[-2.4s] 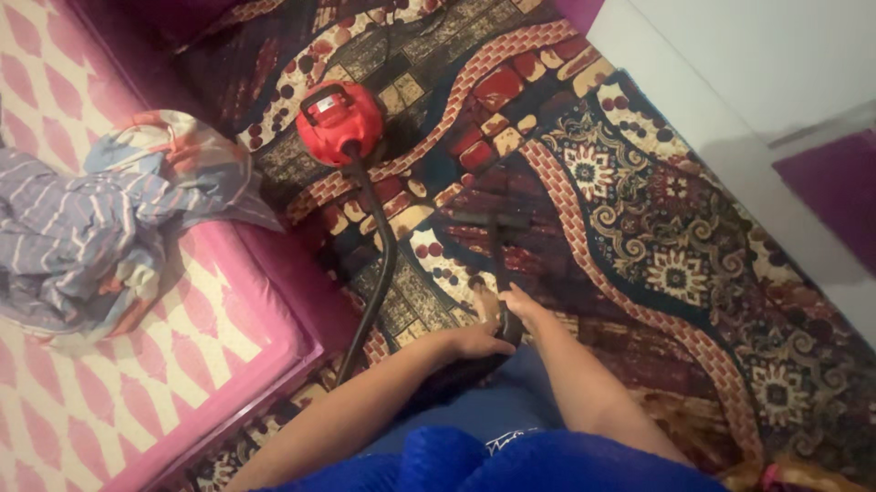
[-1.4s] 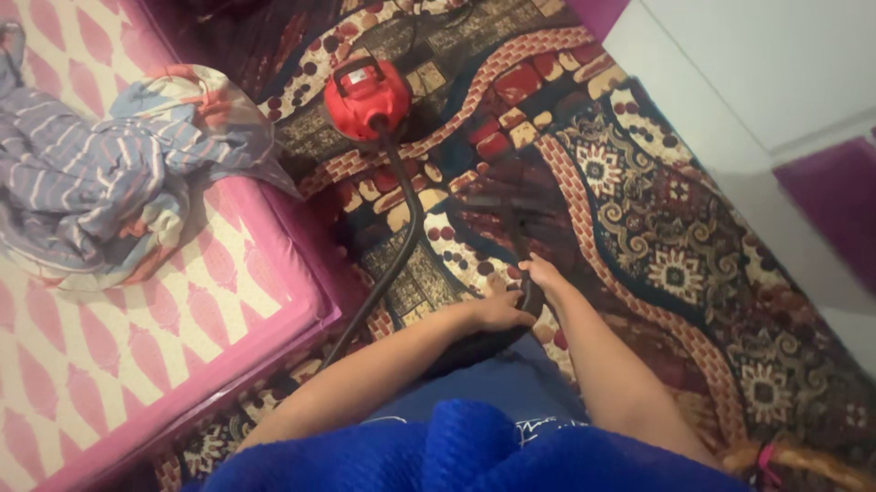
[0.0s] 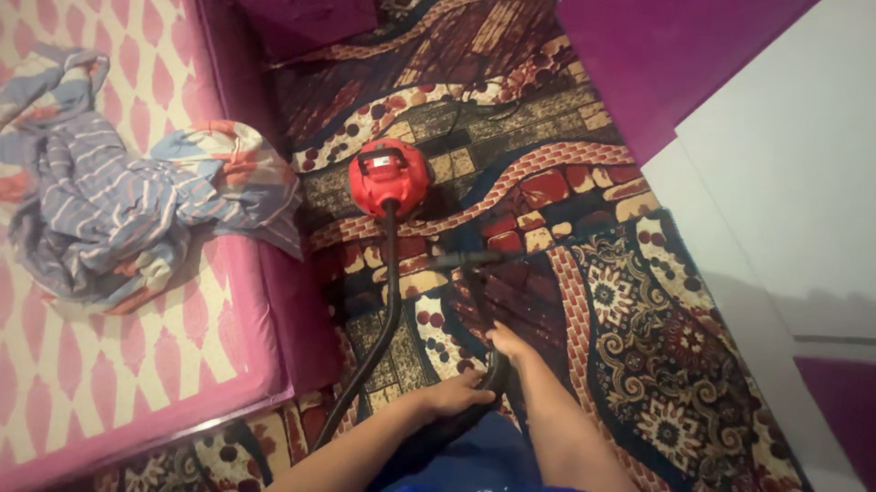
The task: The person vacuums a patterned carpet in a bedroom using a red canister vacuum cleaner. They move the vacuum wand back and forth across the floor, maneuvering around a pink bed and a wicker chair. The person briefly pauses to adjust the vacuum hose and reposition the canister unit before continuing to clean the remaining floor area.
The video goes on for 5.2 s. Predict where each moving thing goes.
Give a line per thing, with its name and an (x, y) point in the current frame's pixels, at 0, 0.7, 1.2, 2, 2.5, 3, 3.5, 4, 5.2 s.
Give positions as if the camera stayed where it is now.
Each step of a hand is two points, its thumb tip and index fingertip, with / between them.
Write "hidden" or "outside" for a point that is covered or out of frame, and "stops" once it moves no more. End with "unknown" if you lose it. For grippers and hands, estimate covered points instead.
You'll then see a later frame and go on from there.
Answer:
black vacuum wand with hose: (485, 313) (505, 360) (533, 398) (527, 402) (522, 399) (524, 400) (591, 411) (557, 443) outside
left hand: (493, 396)/(495, 383) (485, 441)/(474, 449) (490, 437)/(496, 415) (495, 446)/(488, 391) (470, 438)/(463, 434) (479, 436)/(471, 426) (534, 469)/(538, 416) outside/(511, 469) outside
right hand: (479, 330)/(473, 313) (510, 352)/(495, 362) (506, 385)/(491, 387) (504, 391)/(494, 385) (494, 397)/(485, 388) (490, 392)/(484, 384) (557, 410)/(573, 417) (524, 443)/(532, 446) outside

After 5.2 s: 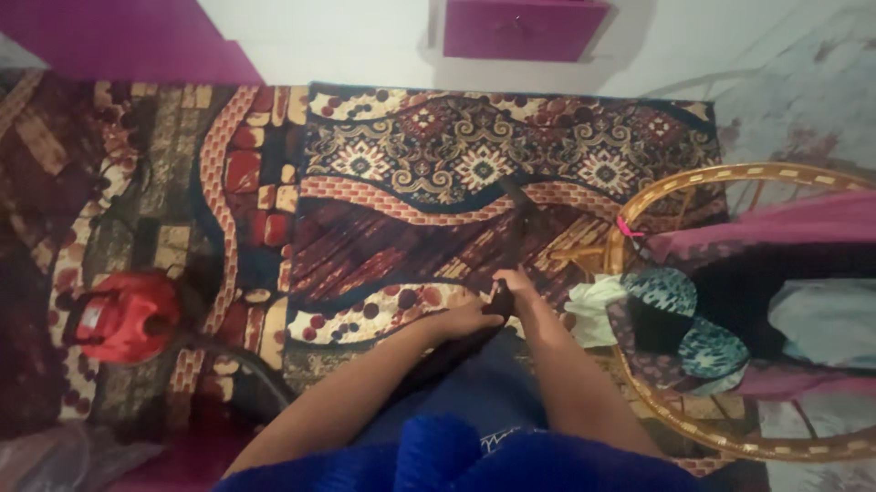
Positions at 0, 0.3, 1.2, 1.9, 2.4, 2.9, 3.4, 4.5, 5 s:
black vacuum wand with hose: (513, 260) (560, 242) (433, 285) (417, 357) (379, 283) (351, 305) (354, 411) outside (498, 465)
left hand: (500, 322)/(492, 315) (551, 309)/(543, 285) (457, 333)/(435, 320) (461, 380)/(445, 364) (409, 360)/(392, 339) (377, 368)/(362, 349) (406, 475)/(366, 452) outside outside
right hand: (492, 270)/(493, 274) (539, 251)/(542, 255) (420, 314)/(419, 310) (416, 375)/(419, 352) (384, 308)/(396, 283) (358, 335)/(364, 311) (350, 446)/(367, 401) outside (488, 474)/(497, 446)

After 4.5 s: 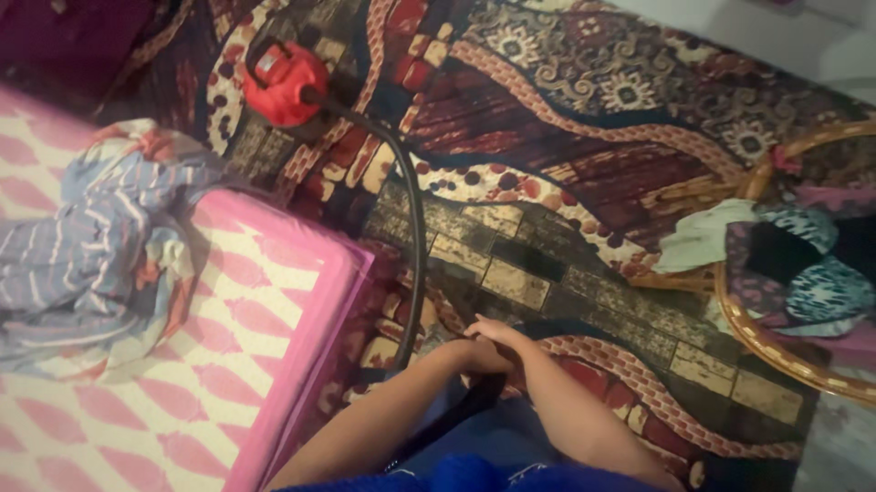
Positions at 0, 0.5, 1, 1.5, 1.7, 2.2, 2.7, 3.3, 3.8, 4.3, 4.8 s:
black vacuum wand with hose: (486, 328) (556, 231) (537, 238) (479, 250) (493, 227) (551, 126) (584, 67) (603, 44) (569, 100) (528, 157) (539, 70)
left hand: (515, 373)/(495, 358) (552, 322)/(535, 290) (524, 306)/(510, 288) (493, 300)/(490, 295) (504, 265)/(508, 261) (541, 188)/(535, 161) (578, 119)/(566, 98) (588, 96)/(583, 102) (563, 120)/(558, 133) (537, 186)/(530, 200) (551, 113)/(540, 100)
right hand: (462, 331)/(464, 322) (540, 244)/(551, 239) (515, 255)/(528, 251) (469, 273)/(480, 266) (478, 236)/(490, 230) (529, 140)/(541, 133) (561, 78)/(571, 77) (583, 76)/(586, 75) (545, 126)/(545, 130) (523, 177)/(523, 186) (522, 84)/(545, 79)

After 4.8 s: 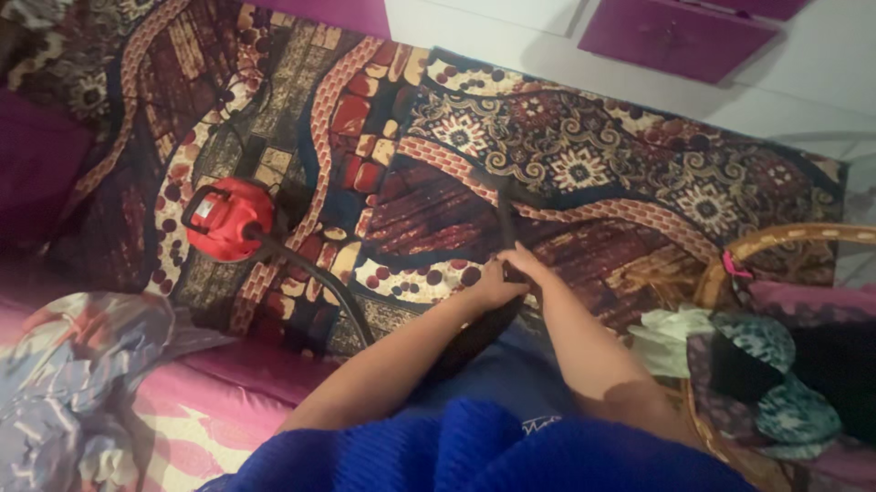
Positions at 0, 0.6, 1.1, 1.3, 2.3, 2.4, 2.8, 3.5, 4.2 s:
black vacuum wand with hose: (508, 236) (511, 130) (518, 76) (512, 82) (495, 226) (495, 245) (490, 291) (660, 211) (672, 230)
left hand: (527, 289)/(513, 266) (526, 186)/(509, 165) (528, 120)/(519, 111) (520, 130)/(513, 125) (520, 288)/(520, 290) (518, 305)/(521, 303) (534, 329)/(525, 320) (654, 265)/(632, 235) (675, 286)/(645, 260)
right hand: (492, 250)/(514, 234) (498, 153)/(516, 137) (509, 103)/(522, 97) (502, 115)/(515, 104) (483, 247)/(494, 242) (486, 269)/(500, 254) (490, 297)/(498, 288) (638, 216)/(639, 211) (654, 244)/(666, 245)

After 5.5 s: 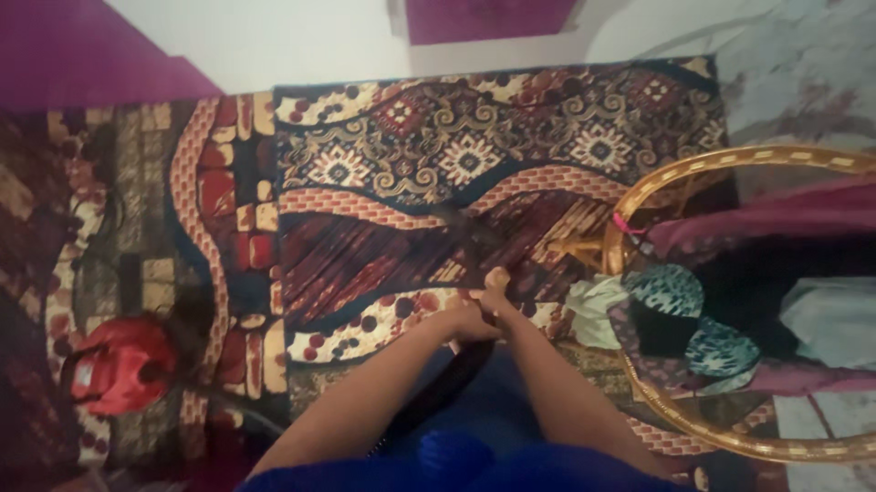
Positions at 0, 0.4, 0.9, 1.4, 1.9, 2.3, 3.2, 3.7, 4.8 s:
black vacuum wand with hose: (475, 273) (578, 188) (684, 149) (656, 173) (565, 198) (477, 272) (477, 252) (498, 229) (540, 150)
wicker chair draped with clothes: (766, 301) (766, 301) (766, 301) (766, 301) (766, 301) (766, 301) (766, 301) (766, 301) (801, 251)
left hand: (504, 335)/(486, 313) (568, 258)/(564, 230) (644, 191)/(635, 158) (633, 204)/(620, 182) (531, 290)/(513, 261) (453, 366)/(443, 363) (489, 274)/(488, 268) (502, 266)/(501, 261) (540, 217)/(535, 201)
right hand: (463, 288)/(461, 287) (558, 205)/(572, 195) (663, 160)/(675, 166) (634, 177)/(640, 184) (535, 217)/(550, 216) (454, 292)/(481, 286) (477, 252)/(464, 260) (575, 208)/(562, 212) (713, 146)/(721, 148)

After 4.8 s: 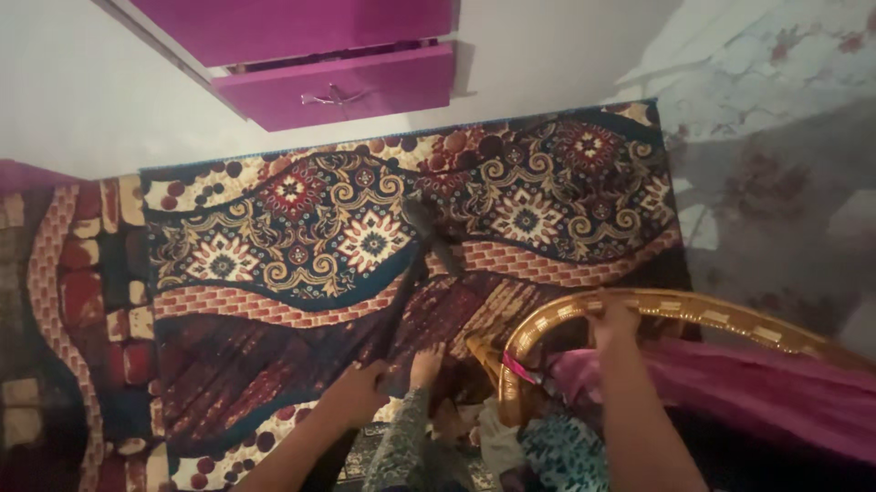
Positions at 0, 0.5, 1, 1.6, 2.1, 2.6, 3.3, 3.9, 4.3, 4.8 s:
black vacuum wand with hose: (394, 312) (368, 334) (350, 320) (340, 343) (389, 378) (384, 361) (449, 270) (484, 270) (489, 299) (510, 301)
wicker chair draped with clothes: (677, 430) (655, 416) (636, 334) (664, 368) (664, 368) (664, 368) (664, 368) (661, 278) (673, 265) (677, 200)
left hand: (385, 397)/(385, 374) (344, 430)/(348, 413) (337, 443)/(340, 424) (338, 438)/(340, 418) (403, 427)/(402, 407) (413, 407)/(405, 396) (484, 318)/(479, 311) (528, 324)/(519, 313) (533, 340)/(523, 335) (562, 332)/(535, 327)
right hand: (599, 286)/(610, 284) (606, 266)/(613, 265) (598, 176)/(606, 172) (567, 348)/(579, 329) (744, 346)/(751, 315) (828, 260)/(854, 211) (603, 250)/(584, 209) (725, 164)/(730, 140) (736, 145)/(744, 115) (746, 68)/(755, 33)

